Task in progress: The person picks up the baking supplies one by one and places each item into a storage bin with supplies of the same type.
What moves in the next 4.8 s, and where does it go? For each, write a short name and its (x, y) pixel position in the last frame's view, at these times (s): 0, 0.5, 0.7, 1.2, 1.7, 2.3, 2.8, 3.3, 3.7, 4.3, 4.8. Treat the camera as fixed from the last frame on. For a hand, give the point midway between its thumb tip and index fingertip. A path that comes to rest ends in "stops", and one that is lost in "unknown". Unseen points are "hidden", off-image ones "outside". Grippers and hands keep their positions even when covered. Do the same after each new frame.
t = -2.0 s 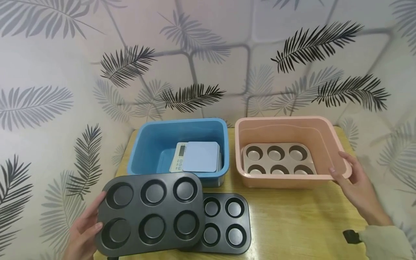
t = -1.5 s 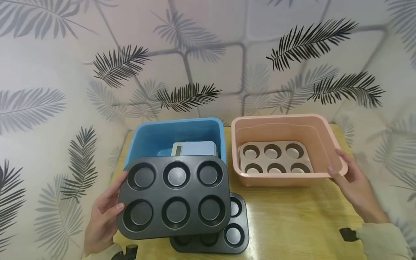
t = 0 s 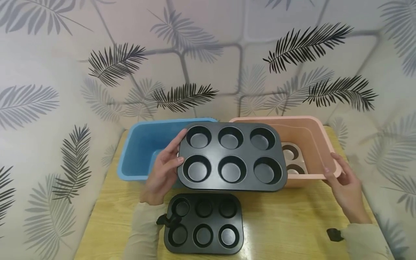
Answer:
black six-cup muffin pan: (231, 154) (252, 148) (259, 148) (269, 145) (277, 146) (283, 146) (282, 149) (283, 150) (282, 151) (269, 161) (269, 161)
left hand: (188, 144) (207, 138) (215, 137) (229, 136) (240, 134) (251, 134) (255, 136) (259, 136) (259, 138) (255, 139) (255, 140)

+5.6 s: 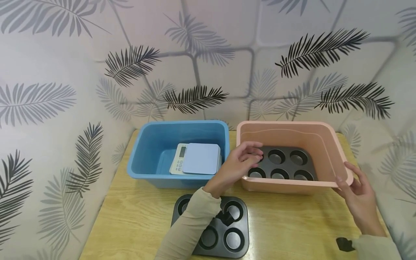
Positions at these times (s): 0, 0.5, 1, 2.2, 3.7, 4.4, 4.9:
left hand: (258, 149) (251, 151) (248, 158) (237, 172) (210, 184) (190, 187) (182, 190)

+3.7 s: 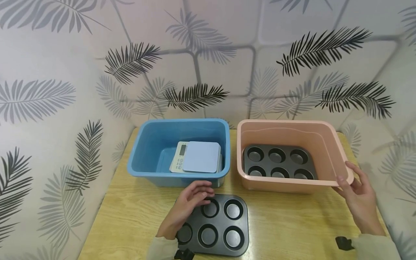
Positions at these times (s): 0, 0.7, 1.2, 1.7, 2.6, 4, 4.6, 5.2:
black six-cup muffin pan: (209, 222) (209, 222) (209, 222) (209, 222) (209, 222) (213, 217) (219, 220) (220, 223)
left hand: (210, 183) (190, 186) (182, 188) (179, 191) (177, 196) (180, 199) (188, 205) (188, 205)

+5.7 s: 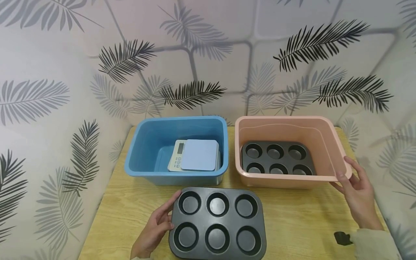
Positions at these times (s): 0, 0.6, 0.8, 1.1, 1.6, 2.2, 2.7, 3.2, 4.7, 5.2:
black six-cup muffin pan: (217, 221) (213, 219) (214, 214) (216, 203) (223, 182) (235, 160) (246, 148) (258, 140) (289, 144) (289, 146)
left hand: (181, 201) (175, 196) (174, 192) (176, 184) (180, 171) (189, 154) (199, 142) (211, 135) (251, 129) (255, 130)

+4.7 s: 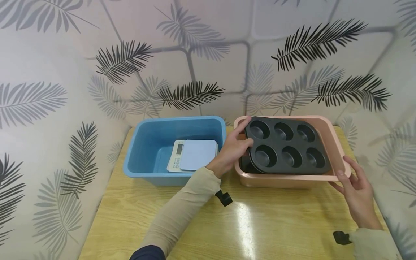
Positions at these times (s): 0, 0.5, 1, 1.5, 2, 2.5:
black six-cup muffin pan: (287, 144) (288, 146) (288, 149) (288, 150) (277, 160) (277, 160)
left hand: (250, 129) (253, 130) (256, 132) (258, 133) (260, 137) unknown

